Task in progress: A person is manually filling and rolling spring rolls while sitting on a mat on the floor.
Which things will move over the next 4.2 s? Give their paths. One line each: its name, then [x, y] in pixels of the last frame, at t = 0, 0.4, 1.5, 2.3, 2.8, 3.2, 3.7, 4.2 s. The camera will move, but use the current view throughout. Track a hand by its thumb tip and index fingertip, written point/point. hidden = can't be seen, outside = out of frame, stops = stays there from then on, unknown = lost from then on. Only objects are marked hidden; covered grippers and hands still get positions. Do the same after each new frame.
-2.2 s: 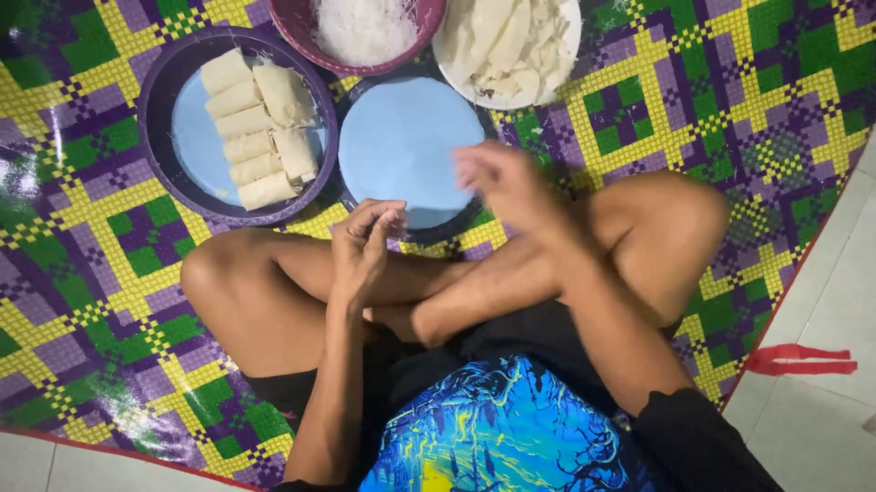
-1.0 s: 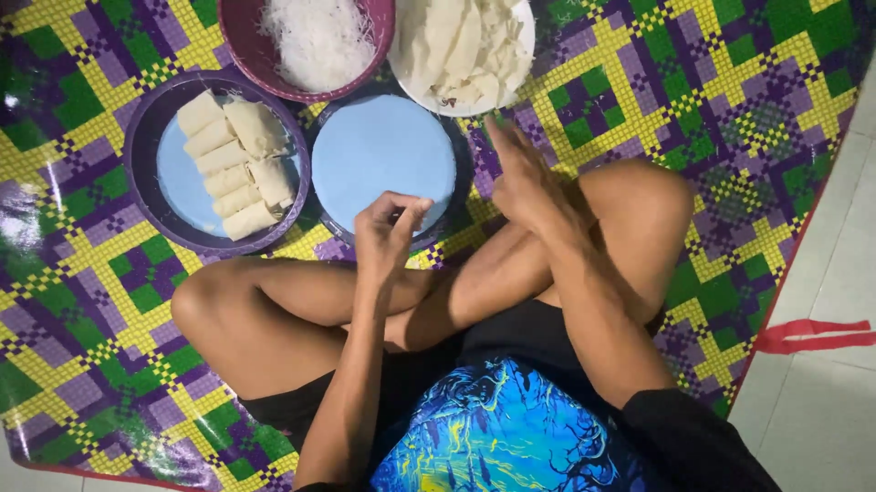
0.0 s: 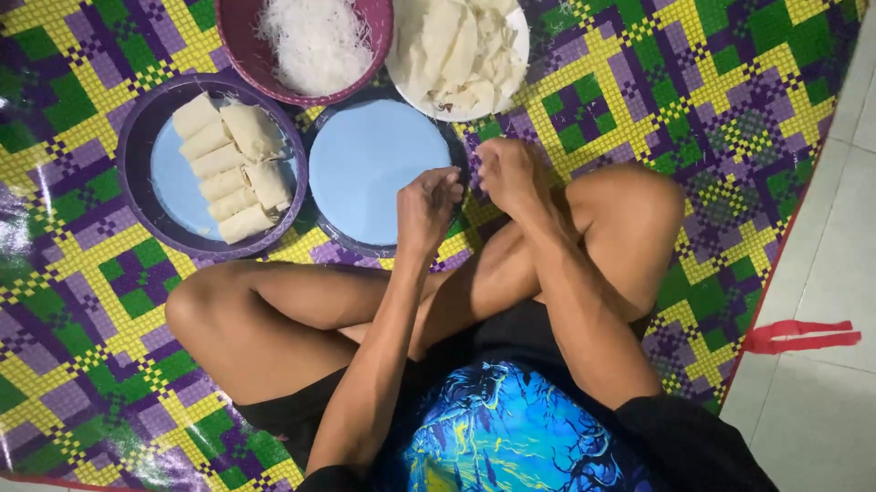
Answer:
left hand: [450, 180]/[457, 174] [451, 153]/[456, 177] [439, 158]/[440, 146] [421, 150]/[414, 134] [428, 186]/[424, 172] [379, 202]/[384, 185] [320, 215]/[322, 199] [324, 213]/[322, 195]
right hand: [484, 147]/[481, 157] [482, 139]/[489, 164] [476, 167]/[466, 129] [500, 153]/[497, 131] [479, 148]/[501, 175] [476, 173]/[483, 164] [470, 168]/[450, 160] [483, 168]/[475, 134]

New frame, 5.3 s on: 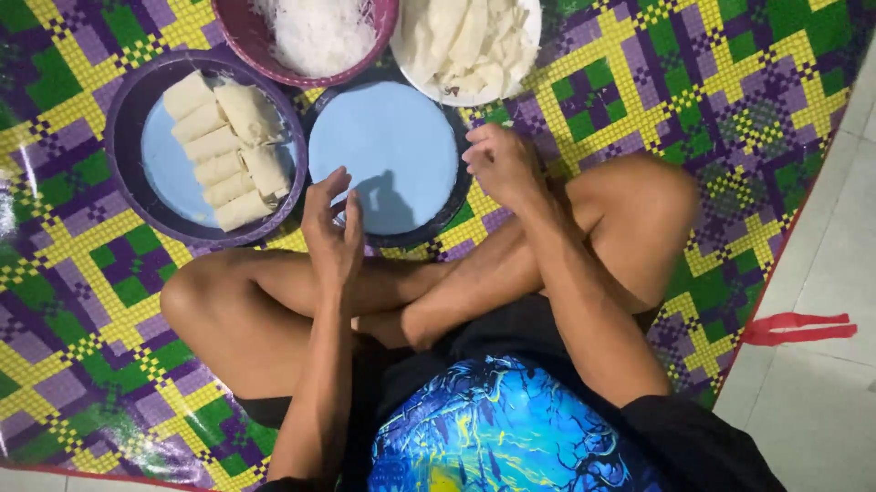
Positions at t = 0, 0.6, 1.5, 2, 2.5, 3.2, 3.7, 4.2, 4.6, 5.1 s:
left hand: [350, 193]/[344, 169] [349, 193]/[341, 167] [345, 190]/[336, 162] [346, 189]/[335, 161] [360, 186]/[360, 189] [364, 162]/[361, 127] [396, 185]/[377, 144] [415, 239]/[389, 164] [370, 182]/[365, 185] [350, 170]/[349, 170]
right hand: [471, 157]/[469, 143] [484, 149]/[472, 149] [488, 121]/[488, 109] [467, 163]/[475, 131] [478, 125]/[487, 130] [383, 136]/[369, 132] [385, 142]/[379, 131] [391, 117]/[397, 109] [395, 143]/[415, 182] [391, 168]/[400, 183]

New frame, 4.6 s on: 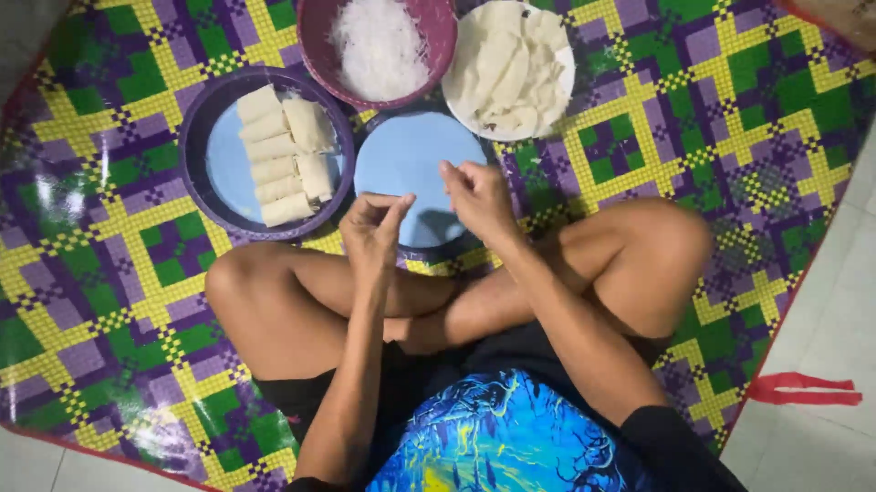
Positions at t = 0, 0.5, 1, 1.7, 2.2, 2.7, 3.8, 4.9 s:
left hand: [412, 198]/[407, 200] [394, 186]/[393, 186] [404, 181]/[378, 149] [431, 198]/[409, 160] [432, 191]/[406, 157] [414, 190]/[391, 154] [335, 200]/[339, 182] [474, 200]/[472, 170]
right hand: [437, 166]/[450, 203] [430, 188]/[436, 203] [437, 174]/[413, 157] [431, 183]/[416, 165] [444, 205]/[431, 194] [427, 183]/[411, 175] [403, 188]/[392, 161] [534, 161]/[526, 143]

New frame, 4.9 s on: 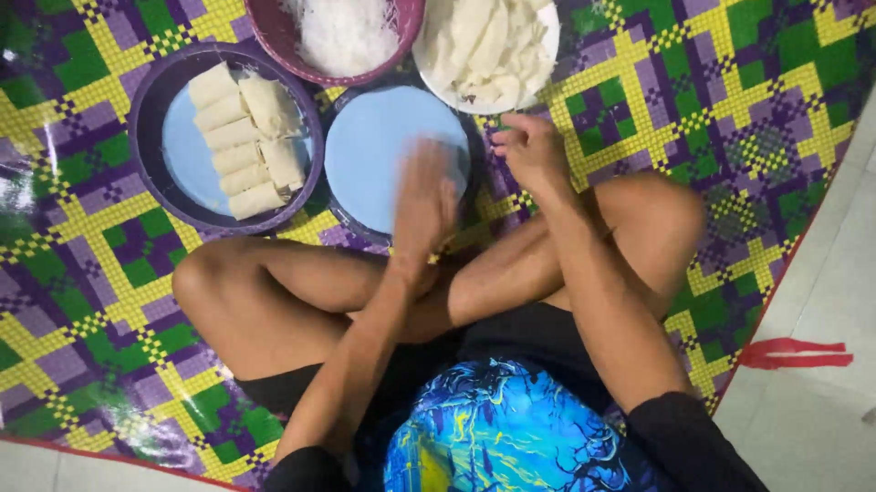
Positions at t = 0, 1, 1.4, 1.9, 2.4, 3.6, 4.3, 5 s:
left hand: [445, 185]/[441, 152] [468, 210]/[463, 176] [482, 229]/[482, 186] [303, 182]/[324, 171] [290, 191]/[314, 171] [290, 186]/[321, 171] [292, 186]/[325, 172] [278, 180]/[300, 161]
right hand: [506, 139]/[498, 120] [509, 133]/[498, 122] [490, 137]/[471, 128] [438, 210]/[427, 186] [456, 161]/[461, 126] [450, 226]/[440, 229] [476, 179]/[472, 158] [374, 173]/[369, 133]

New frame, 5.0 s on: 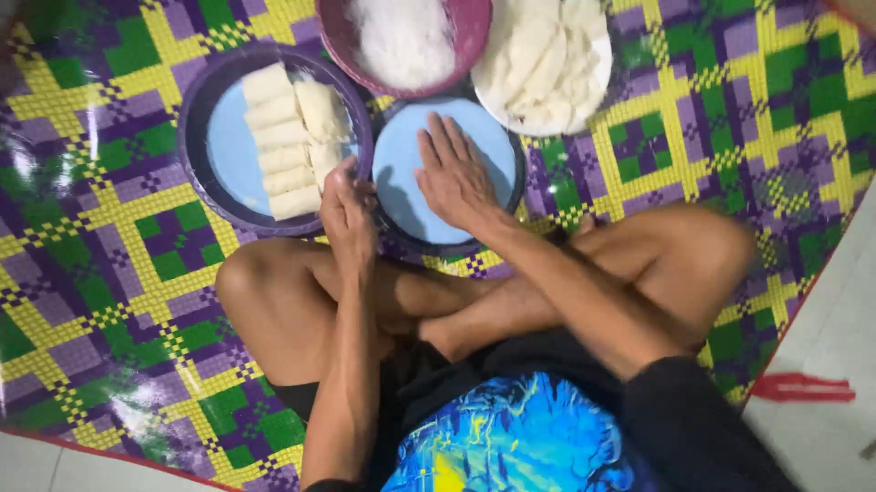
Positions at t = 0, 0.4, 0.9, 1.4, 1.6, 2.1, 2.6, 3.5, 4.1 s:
left hand: [337, 181]/[356, 163] [353, 181]/[370, 166] [354, 182]/[376, 170] [352, 184]/[378, 172] [356, 185]/[381, 174] [347, 180]/[376, 172] [350, 178]/[379, 170] [314, 178]/[324, 156] [324, 176]/[337, 156]
right hand: [422, 181]/[422, 141] [502, 202]/[506, 161] [518, 197]/[515, 171] [493, 237]/[473, 230] [473, 237]/[434, 217] [532, 203]/[535, 176] [527, 180]/[521, 157] [449, 227]/[437, 193] [475, 195]/[477, 159]

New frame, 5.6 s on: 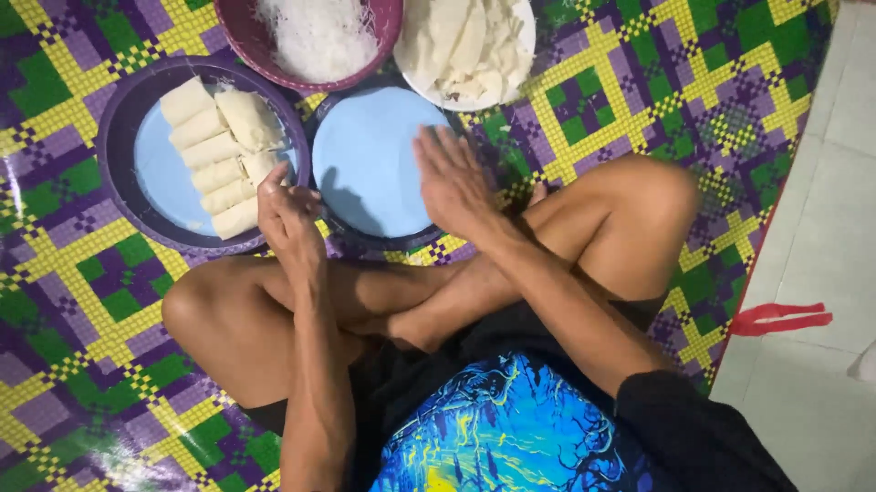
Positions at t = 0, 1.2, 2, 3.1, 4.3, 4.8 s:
left hand: [266, 184]/[284, 162] [276, 178]/[303, 163] [310, 175]/[333, 178] [456, 174]/[416, 125] [330, 192]/[356, 189] [336, 192]/[343, 188]
right hand: [438, 174]/[426, 136] [462, 164]/[463, 161] [473, 151]/[482, 129] [414, 105]/[398, 98] [391, 154]/[384, 153] [402, 158]/[406, 173]

